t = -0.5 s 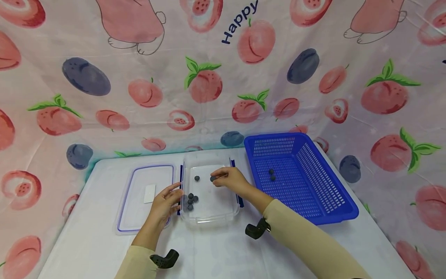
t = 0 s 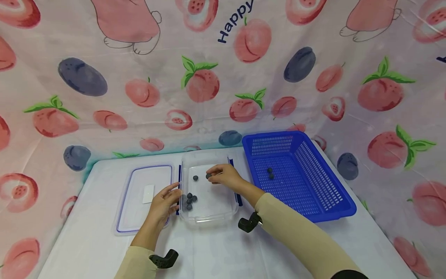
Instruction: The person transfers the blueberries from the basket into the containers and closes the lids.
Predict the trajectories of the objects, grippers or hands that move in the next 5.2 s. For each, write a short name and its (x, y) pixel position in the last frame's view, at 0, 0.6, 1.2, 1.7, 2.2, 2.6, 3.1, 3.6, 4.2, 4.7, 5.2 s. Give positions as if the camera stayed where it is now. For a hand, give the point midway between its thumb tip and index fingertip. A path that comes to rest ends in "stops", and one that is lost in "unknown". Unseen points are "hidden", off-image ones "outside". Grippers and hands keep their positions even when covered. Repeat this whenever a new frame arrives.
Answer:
dark blueberry: (208, 176) (205, 177) (202, 180) (203, 183) (203, 187) (195, 192) stops
right hand: (209, 176) (206, 177) (203, 182) (204, 184) (205, 187) (204, 177) (246, 143) (273, 156) (271, 166) stops

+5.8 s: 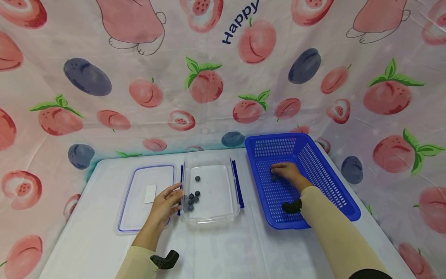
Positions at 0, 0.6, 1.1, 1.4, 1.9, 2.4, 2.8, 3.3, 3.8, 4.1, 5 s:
dark blueberry: (272, 170) (271, 168) (268, 166) (264, 166) (256, 165) (249, 166) (242, 169) (234, 174) (225, 177) (220, 179) (211, 181)
right hand: (273, 168) (271, 165) (268, 163) (265, 163) (257, 163) (250, 164) (244, 167) (236, 172) (228, 176) (222, 177) (211, 180)

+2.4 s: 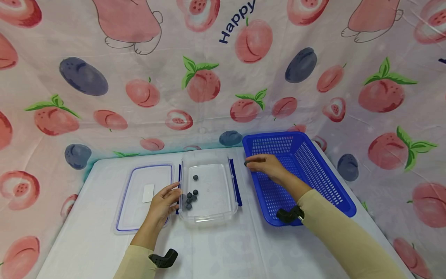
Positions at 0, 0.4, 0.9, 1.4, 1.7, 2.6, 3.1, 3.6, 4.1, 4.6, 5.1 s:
dark blueberry: (246, 164) (240, 167) (231, 172) (223, 176) (218, 178) (208, 180) (202, 182) (202, 184) (203, 186) (198, 182) (198, 182)
right hand: (248, 162) (242, 166) (233, 170) (225, 174) (220, 176) (209, 179) (204, 181) (203, 184) (205, 184) (204, 175) (236, 152)

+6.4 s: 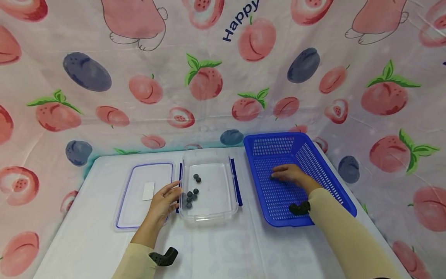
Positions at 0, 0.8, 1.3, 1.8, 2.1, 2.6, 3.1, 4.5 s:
dark blueberry: (272, 177) (272, 178) (272, 177) (272, 176) (271, 173) (271, 169) (269, 166) (252, 164)
right hand: (274, 172) (272, 177) (272, 176) (272, 173) (272, 172) (271, 167) (270, 162) (252, 161)

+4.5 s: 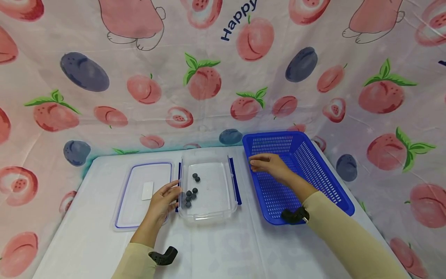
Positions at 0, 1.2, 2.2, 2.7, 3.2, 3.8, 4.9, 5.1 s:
dark blueberry: (251, 163) (236, 170) (226, 177) (221, 179) (217, 178) (210, 179) (204, 182) (204, 182)
right hand: (251, 161) (237, 169) (228, 175) (224, 178) (219, 177) (211, 178) (205, 180) (205, 181)

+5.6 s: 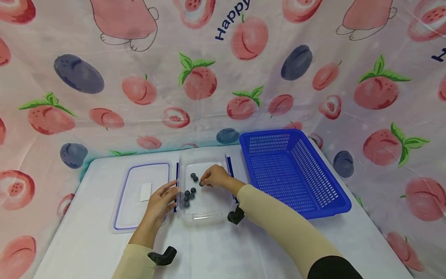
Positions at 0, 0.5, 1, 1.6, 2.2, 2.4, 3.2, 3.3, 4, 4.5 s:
dark blueberry: (201, 184) (200, 186) (199, 195) stops
clear lid with blue rim: (144, 195) (144, 195) (144, 195) (144, 195) (144, 195) (144, 195) (144, 195) (144, 196) (139, 199) (126, 203)
left hand: (179, 184) (179, 184) (179, 186) (171, 186) (115, 201) (112, 206) (115, 210) (115, 210) (110, 212) (99, 216)
right hand: (203, 183) (203, 186) (203, 185) (184, 179) (143, 222) (148, 220) (171, 201) (172, 200) (166, 205) (153, 209)

